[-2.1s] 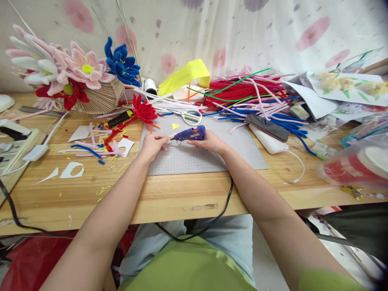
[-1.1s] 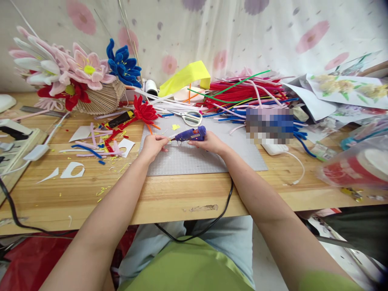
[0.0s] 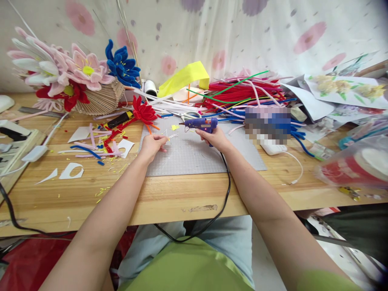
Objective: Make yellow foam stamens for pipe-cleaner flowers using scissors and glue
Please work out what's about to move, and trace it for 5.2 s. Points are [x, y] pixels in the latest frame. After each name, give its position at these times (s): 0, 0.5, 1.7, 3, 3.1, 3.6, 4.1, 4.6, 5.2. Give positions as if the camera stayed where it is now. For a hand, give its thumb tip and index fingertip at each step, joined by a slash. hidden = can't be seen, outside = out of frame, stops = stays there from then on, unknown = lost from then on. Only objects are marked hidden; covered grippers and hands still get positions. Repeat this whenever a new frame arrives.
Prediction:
blue hot glue gun: [205, 124] [213, 119] [216, 123] stops
left hand: [170, 138]/[167, 139] [169, 136]/[165, 138] [168, 137]/[165, 141] [170, 132]/[165, 137] [170, 132]/[166, 137] [175, 135]/[172, 138] [169, 138]/[167, 133] [172, 141]/[170, 131] [142, 124]/[143, 120]
right hand: [194, 130]/[201, 135] [203, 123]/[208, 131] [168, 144]/[168, 131] [180, 129]/[185, 127] [181, 129]/[186, 126] [169, 141]/[176, 132] [174, 143]/[175, 134] stops

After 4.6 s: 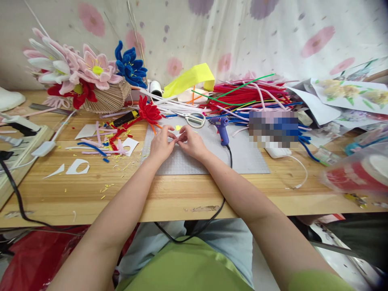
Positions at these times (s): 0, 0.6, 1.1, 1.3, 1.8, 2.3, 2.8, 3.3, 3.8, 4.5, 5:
left hand: [176, 141]/[174, 131] [147, 124]/[149, 120] [173, 138]/[173, 129] [169, 136]/[169, 128] [170, 139]/[166, 128] [163, 141]/[162, 132] [155, 130]/[154, 128] [146, 128]/[142, 120] [160, 141]/[158, 130] [165, 130]/[164, 119] [157, 137]/[158, 118]
right hand: [178, 142]/[178, 134] [179, 143]/[180, 136] [179, 142]/[179, 135] [179, 142]/[179, 135] [180, 141]/[178, 134] [198, 125]/[200, 122] [199, 121]/[199, 124] [199, 123]/[197, 125] [197, 132]/[194, 125] [196, 131]/[193, 125] [179, 136]/[176, 128]

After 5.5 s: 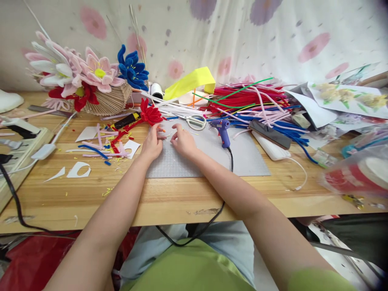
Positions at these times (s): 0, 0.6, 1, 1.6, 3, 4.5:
small yellow foam piece: [180, 130] [180, 130] [180, 130] [179, 131] [176, 145] [165, 137]
left hand: [159, 142]/[162, 125] [158, 133]/[158, 124] [154, 128]/[153, 125] [161, 135]/[158, 125] [177, 144]/[172, 131] [164, 137]/[160, 132]

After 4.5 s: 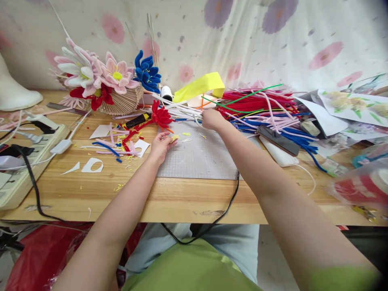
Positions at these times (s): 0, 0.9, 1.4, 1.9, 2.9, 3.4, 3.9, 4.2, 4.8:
white-handled scissors: [199, 121] [196, 142] [196, 142] [194, 140] [194, 120] [192, 119] [196, 119] stops
small yellow foam piece: [174, 138] [169, 133] [170, 134] [170, 135] [160, 131] [166, 136] [178, 148] stops
left hand: [173, 138]/[170, 133] [168, 135]/[164, 133] [168, 135]/[165, 133] [169, 135]/[165, 132] [161, 131]/[153, 129] [182, 146]/[180, 133] [174, 141]/[175, 126] [173, 141]/[173, 127] [182, 140]/[179, 128]
right hand: [203, 122]/[203, 119] [188, 145]/[196, 151] [188, 145]/[197, 151] [185, 143]/[195, 148] [195, 121]/[196, 117] [197, 117]/[195, 114] [195, 137]/[190, 132] [195, 136]/[189, 131] [189, 134]/[187, 125]

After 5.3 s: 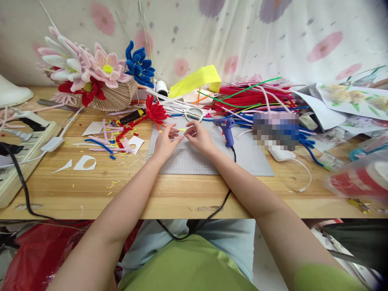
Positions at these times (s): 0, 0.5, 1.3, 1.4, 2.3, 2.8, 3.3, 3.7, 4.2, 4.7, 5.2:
blue hot glue gun: [226, 125] [226, 125] [224, 125] [224, 123] [203, 133] [201, 136] [199, 136] [200, 136] [210, 133] [204, 136] [203, 136]
thin pale pink strip: [180, 134] [179, 133] [171, 136] [173, 136] [174, 137] stops
left hand: [180, 136]/[176, 124] [177, 138]/[178, 131] [170, 137]/[168, 129] [171, 138]/[168, 130] [173, 138]/[171, 128] stops
right hand: [187, 136]/[186, 127] [186, 137]/[183, 128] [221, 129]/[227, 132] [217, 130]/[222, 133] [196, 138]/[198, 142] [193, 142]/[193, 140] [193, 143]/[192, 140] [193, 142]/[193, 140] [201, 138]/[203, 140] [196, 142]/[196, 142] [196, 142]/[197, 142]

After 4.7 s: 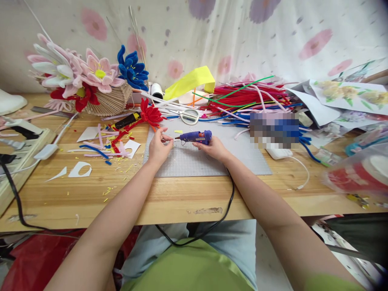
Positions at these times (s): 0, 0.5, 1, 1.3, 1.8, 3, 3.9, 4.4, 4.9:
blue hot glue gun: [199, 137] [199, 137] [208, 134] [225, 125] [222, 127] stops
small yellow foam piece: [170, 147] [170, 147] [170, 147] [170, 147] [170, 147] [169, 147] [176, 142] stops
thin pale pink strip: [172, 140] [172, 140] [171, 138] [169, 136] [162, 134] [161, 136] [169, 138] [173, 141] [173, 140]
left hand: [172, 141]/[168, 129] [172, 141]/[168, 129] [173, 138]/[167, 129] [171, 137]/[164, 128] [167, 135]/[160, 128] [162, 135]/[156, 129] [170, 138]/[164, 130] [173, 142]/[168, 131] [172, 142]/[168, 131]
right hand: [192, 144]/[193, 143] [192, 144]/[193, 143] [201, 138]/[203, 142] [216, 127]/[219, 134] [222, 121]/[232, 112] [175, 148]/[170, 139] [173, 142]/[178, 135] stops

